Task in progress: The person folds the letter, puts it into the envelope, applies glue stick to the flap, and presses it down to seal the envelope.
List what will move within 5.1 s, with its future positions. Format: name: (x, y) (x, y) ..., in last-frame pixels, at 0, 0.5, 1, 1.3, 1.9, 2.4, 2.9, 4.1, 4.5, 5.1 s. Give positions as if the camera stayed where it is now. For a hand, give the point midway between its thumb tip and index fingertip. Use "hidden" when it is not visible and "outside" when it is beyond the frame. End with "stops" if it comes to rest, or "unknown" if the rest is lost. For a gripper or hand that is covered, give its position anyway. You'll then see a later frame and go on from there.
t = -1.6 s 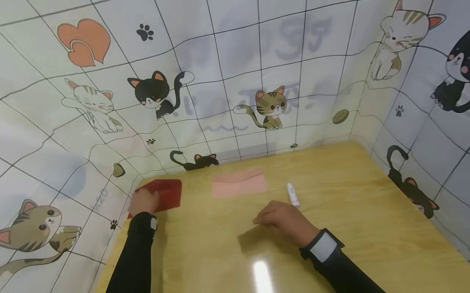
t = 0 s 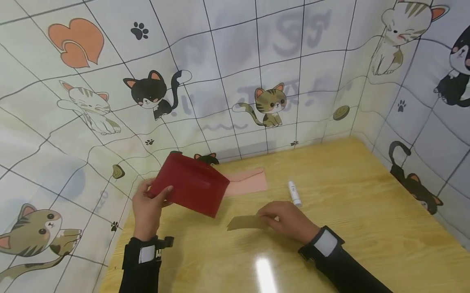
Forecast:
folded brown paper letter: (248, 222) (246, 210) (250, 204) (247, 198) (257, 169) (260, 170) (245, 179) (240, 183) (238, 183) (237, 186)
dark red envelope: (190, 185) (225, 194) (231, 190) (231, 193) (234, 196) (230, 195) (227, 193) (230, 192) (231, 194) (232, 196)
left hand: (170, 184) (208, 189) (228, 199) (227, 200) (226, 200) (225, 200) (222, 198) (224, 197) (225, 199) (226, 201)
right hand: (261, 220) (259, 202) (264, 199) (261, 194) (269, 177) (270, 180) (260, 184) (250, 193) (249, 195) (247, 199)

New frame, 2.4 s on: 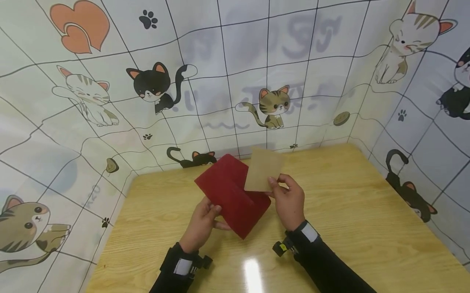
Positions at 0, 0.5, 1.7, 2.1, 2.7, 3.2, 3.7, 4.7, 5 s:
folded brown paper letter: (263, 171) (248, 179) (243, 183) (241, 183) (240, 186) hidden hidden hidden hidden
left hand: (227, 200) (223, 197) (225, 197) (226, 199) (227, 201) (229, 202) (231, 204) (215, 201) (214, 212)
right hand: (273, 181) (263, 185) (253, 193) (251, 195) (250, 200) (251, 204) (251, 205) (264, 193) (272, 194)

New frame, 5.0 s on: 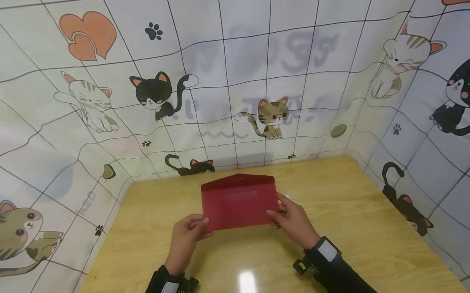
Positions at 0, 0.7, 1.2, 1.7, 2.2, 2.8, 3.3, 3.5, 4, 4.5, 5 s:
dark red envelope: (239, 203) (246, 232) (244, 235) (245, 242) stops
white glue stick: (290, 206) (290, 206) (290, 206) (289, 208) (273, 206) (245, 215) (247, 221) (247, 226) (241, 237) (245, 233) (230, 220)
left hand: (211, 221) (218, 243) (221, 246) (221, 247) (227, 229) (252, 217) (252, 220) (255, 226) (252, 238) (252, 232) (237, 216)
right hand: (270, 203) (273, 223) (273, 230) (293, 209) (277, 213) (250, 219) (249, 218) (250, 222) (251, 230) (254, 222) (289, 206)

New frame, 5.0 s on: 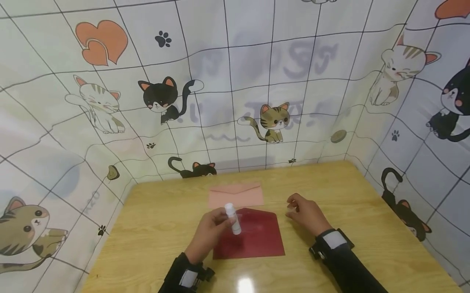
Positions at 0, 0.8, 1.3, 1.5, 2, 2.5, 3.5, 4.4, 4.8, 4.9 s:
white glue stick: (233, 219) (239, 205) (242, 203) (244, 203) (242, 205) (242, 203) (244, 204) (246, 204) (255, 200) (254, 204)
left hand: (238, 217) (242, 205) (245, 203) (247, 201) (245, 204) (246, 204) (248, 204) (249, 203) (240, 224) (232, 232)
right hand: (290, 209) (252, 218) (252, 213) (256, 210) (253, 213) (254, 211) (254, 212) (251, 212) (256, 202) (256, 203)

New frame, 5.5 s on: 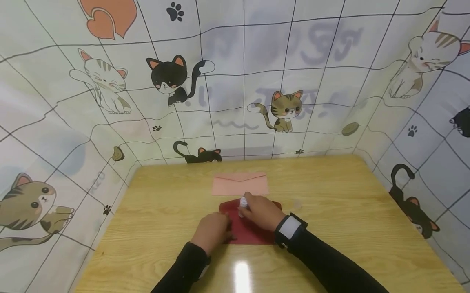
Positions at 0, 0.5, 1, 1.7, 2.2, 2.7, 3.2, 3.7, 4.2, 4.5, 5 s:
white glue stick: (243, 205) (261, 206) (244, 206) (265, 210) (242, 208) (265, 214) (268, 195) (253, 206) (251, 206) stops
left hand: (233, 233) (234, 234) (234, 232) (233, 235) (234, 234) (233, 234) (247, 220) (256, 200) (255, 201) stops
right hand: (245, 207) (263, 208) (247, 209) (265, 213) (245, 211) (265, 216) (273, 198) (256, 211) (255, 212) (250, 210) (251, 214)

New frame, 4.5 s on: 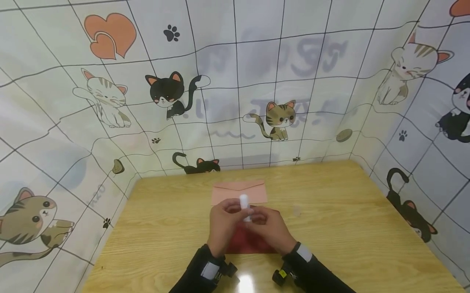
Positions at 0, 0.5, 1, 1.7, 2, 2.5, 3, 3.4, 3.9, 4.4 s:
white glue stick: (246, 209) (246, 211) (245, 210) (246, 207) (246, 209) (245, 207) (247, 207) (248, 208) (268, 209) (315, 216)
left hand: (251, 206) (250, 205) (249, 205) (248, 202) (248, 202) (248, 203) (248, 201) (245, 199) (240, 197) (226, 204)
right hand: (248, 217) (249, 221) (251, 217) (252, 214) (254, 214) (252, 215) (255, 211) (256, 214) (278, 213) (322, 222)

